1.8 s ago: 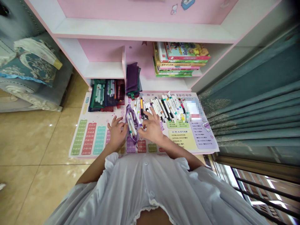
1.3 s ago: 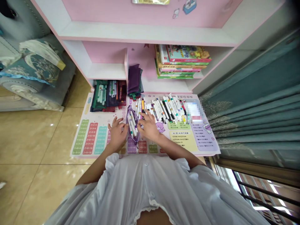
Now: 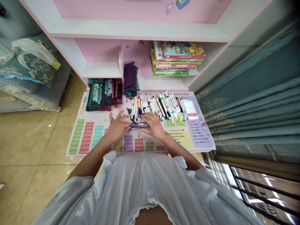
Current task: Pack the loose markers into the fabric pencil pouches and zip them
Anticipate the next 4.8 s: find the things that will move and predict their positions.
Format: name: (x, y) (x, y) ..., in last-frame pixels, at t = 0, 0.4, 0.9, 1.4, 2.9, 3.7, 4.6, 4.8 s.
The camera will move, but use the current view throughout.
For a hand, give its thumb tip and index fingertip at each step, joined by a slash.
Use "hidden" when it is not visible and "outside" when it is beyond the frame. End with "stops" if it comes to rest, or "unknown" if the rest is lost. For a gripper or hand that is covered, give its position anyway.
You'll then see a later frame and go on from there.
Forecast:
left hand: (128, 126)/(130, 128) (128, 123)/(130, 125) (151, 124)/(149, 124) (151, 123)/(150, 125) (144, 125)/(144, 129) (141, 125)/(142, 128) (138, 125)/(139, 129) (137, 125)/(138, 129)
right hand: (138, 130)/(140, 120) (149, 124)/(149, 123) (150, 123)/(149, 125) (150, 123)/(149, 124) (150, 126)/(149, 125) stops

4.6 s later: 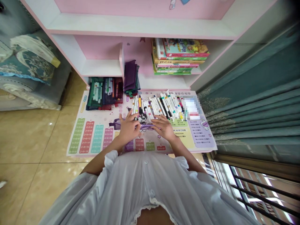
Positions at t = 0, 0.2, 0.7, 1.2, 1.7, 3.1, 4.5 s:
left hand: (139, 125)/(139, 129) (138, 125)/(138, 129) (137, 125)/(137, 129) (135, 125)/(135, 128) (133, 124)/(133, 128) (129, 124)/(129, 127) (121, 123)/(121, 126)

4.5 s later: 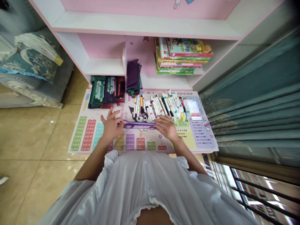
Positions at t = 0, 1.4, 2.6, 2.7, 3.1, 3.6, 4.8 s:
purple mesh pencil pouch: (135, 125) (136, 125) (124, 114) (114, 106) (116, 93) (119, 90) (119, 88)
left hand: (123, 122)/(123, 125) (117, 120)/(116, 123) (113, 117)/(114, 123) (105, 113)/(108, 118) (110, 94)/(113, 98) (115, 90)/(113, 88) (126, 91)/(123, 95)
right hand: (155, 126)/(154, 125) (155, 126)/(154, 125) (153, 121)/(152, 115) (151, 123)/(150, 118) (147, 128)/(145, 125) (144, 123)/(142, 121) (149, 119)/(146, 116)

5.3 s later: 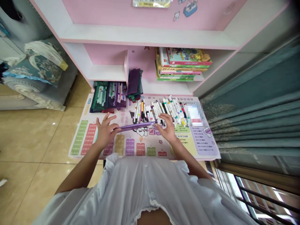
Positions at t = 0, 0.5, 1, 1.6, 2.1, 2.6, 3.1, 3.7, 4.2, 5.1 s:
left hand: (120, 128)/(117, 129) (122, 126)/(120, 125) (150, 135)/(149, 131) (149, 130)/(147, 132) (146, 130)/(145, 132) (144, 130)/(142, 133) (143, 130)/(142, 133) (141, 130)/(141, 133) (139, 129)/(139, 133) (136, 129)/(135, 132)
right hand: (156, 124)/(158, 117) (155, 130)/(154, 129) (150, 132)/(149, 131) (151, 132)/(150, 131) stops

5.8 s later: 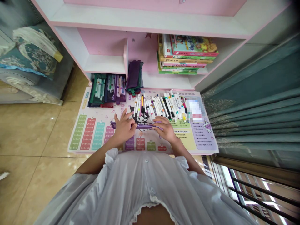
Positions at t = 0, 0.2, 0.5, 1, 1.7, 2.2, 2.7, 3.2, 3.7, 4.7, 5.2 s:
left hand: (135, 124)/(134, 127) (134, 124)/(133, 127) (133, 124)/(132, 128) (131, 123)/(130, 127) (129, 123)/(128, 126) (126, 122)/(125, 126) (124, 122)/(123, 125) (121, 121)/(120, 125) (119, 121)/(118, 125) (114, 120)/(113, 124) (119, 119)/(117, 119)

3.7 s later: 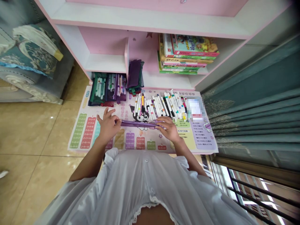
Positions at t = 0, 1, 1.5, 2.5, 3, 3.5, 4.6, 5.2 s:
purple mesh pencil pouch: (135, 124) (136, 124) (136, 124) (126, 117) stops
white marker: (136, 104) (136, 104) (136, 104) (136, 104) (136, 104) (128, 116) hidden (126, 116)
white marker: (139, 104) (139, 104) (139, 104) (139, 104) (139, 104) (139, 104) (136, 103) (131, 109)
left hand: (120, 120)/(119, 124) (114, 119)/(113, 123) (120, 118)/(118, 118) (121, 122)/(121, 126) stops
right hand: (156, 126)/(156, 126) (156, 126)/(156, 126) (157, 126)/(155, 125) (134, 108)/(135, 109) (135, 109)/(136, 109) (126, 119)/(129, 121) (136, 108)/(138, 106) (134, 115)/(136, 118)

